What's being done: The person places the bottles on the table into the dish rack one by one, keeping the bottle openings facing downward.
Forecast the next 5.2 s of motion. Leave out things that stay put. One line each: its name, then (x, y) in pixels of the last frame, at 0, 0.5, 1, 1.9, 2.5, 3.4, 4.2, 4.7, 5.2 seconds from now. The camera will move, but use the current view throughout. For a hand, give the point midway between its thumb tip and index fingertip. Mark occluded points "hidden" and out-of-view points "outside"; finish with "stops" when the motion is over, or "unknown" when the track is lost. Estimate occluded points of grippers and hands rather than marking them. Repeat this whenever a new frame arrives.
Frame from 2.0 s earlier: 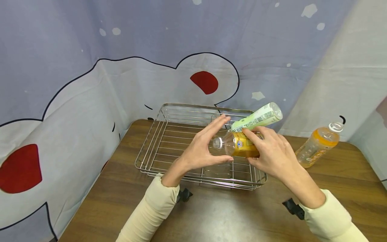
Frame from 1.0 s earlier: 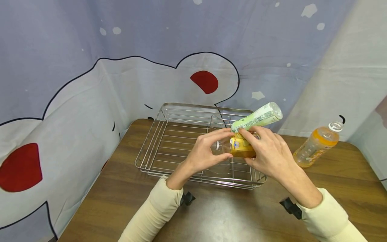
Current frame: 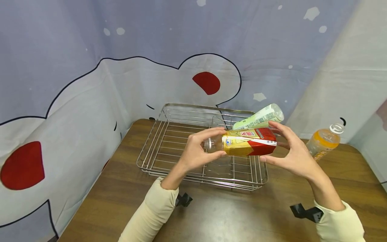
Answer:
plastic bottle with red and yellow label: (243, 143) (244, 143) (244, 145) (244, 146) (255, 138) (265, 134) (266, 132) (263, 133) (262, 134)
left hand: (223, 143) (222, 144) (223, 146) (217, 144) (191, 135) (156, 136) (151, 144) (152, 148) (151, 148)
right hand: (260, 140) (265, 141) (265, 140) (264, 141) (277, 135) (286, 131) (286, 130) (282, 130) (279, 131)

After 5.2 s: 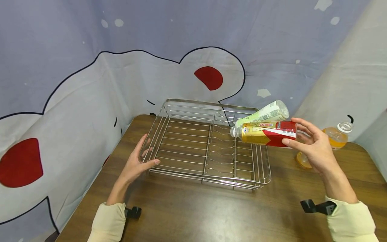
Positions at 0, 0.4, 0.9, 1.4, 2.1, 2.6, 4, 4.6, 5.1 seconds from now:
plastic bottle with red and yellow label: (266, 133) (268, 134) (266, 136) (263, 139) (257, 141) stops
right hand: (284, 130) (282, 131) (279, 130) (275, 132) (262, 135) (264, 137) (348, 118) (360, 128) (334, 145)

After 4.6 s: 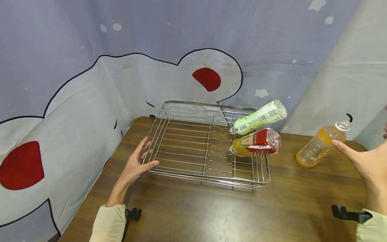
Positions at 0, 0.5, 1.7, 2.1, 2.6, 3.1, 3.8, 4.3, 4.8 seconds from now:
clear plastic bottle with orange label: (320, 146) (320, 146) (320, 145) (319, 145) (327, 145) (336, 141) (338, 135) (337, 130) (331, 125)
right hand: (357, 126) (333, 144) (305, 151) (305, 152) (311, 154) (316, 151) (320, 144) (317, 141) (309, 138)

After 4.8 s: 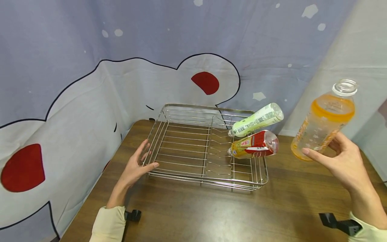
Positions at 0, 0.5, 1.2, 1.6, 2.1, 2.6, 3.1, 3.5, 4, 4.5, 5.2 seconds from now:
clear plastic bottle with orange label: (323, 125) (316, 123) (308, 126) (306, 127) (305, 127) (302, 127) (295, 129) (285, 134) (278, 137) (272, 138) (265, 141)
right hand: (305, 139) (298, 138) (293, 140) (292, 141) (291, 141) (290, 140) (288, 142) (288, 143) (285, 143) (284, 143) (279, 143)

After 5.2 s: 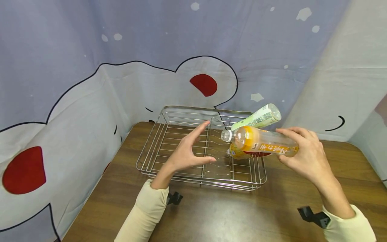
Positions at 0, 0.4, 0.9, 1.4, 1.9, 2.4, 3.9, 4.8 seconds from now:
clear plastic bottle with orange label: (262, 141) (259, 141) (255, 142) (253, 143) (252, 143) (253, 142) (255, 144) (263, 144)
left hand: (211, 139) (218, 141) (229, 142) (233, 144) (228, 143) (225, 143) (223, 142) (185, 135)
right hand: (276, 143) (274, 142) (271, 142) (269, 143) (267, 143) (284, 137) (280, 142) (287, 142)

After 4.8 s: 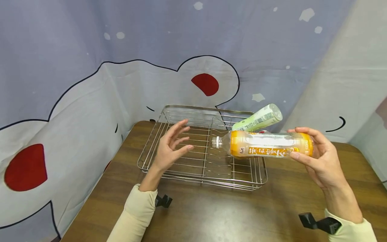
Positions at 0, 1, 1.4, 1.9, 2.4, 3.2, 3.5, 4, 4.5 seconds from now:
clear plastic bottle with orange label: (264, 144) (267, 145) (269, 147) (271, 153) (277, 160) (269, 163) (267, 163) stops
left hand: (187, 134) (153, 144) (153, 148) (153, 149) unknown
right hand: (288, 142) (290, 143) (291, 144) (291, 149) (295, 153) (279, 157) (275, 159) (270, 159) (271, 158)

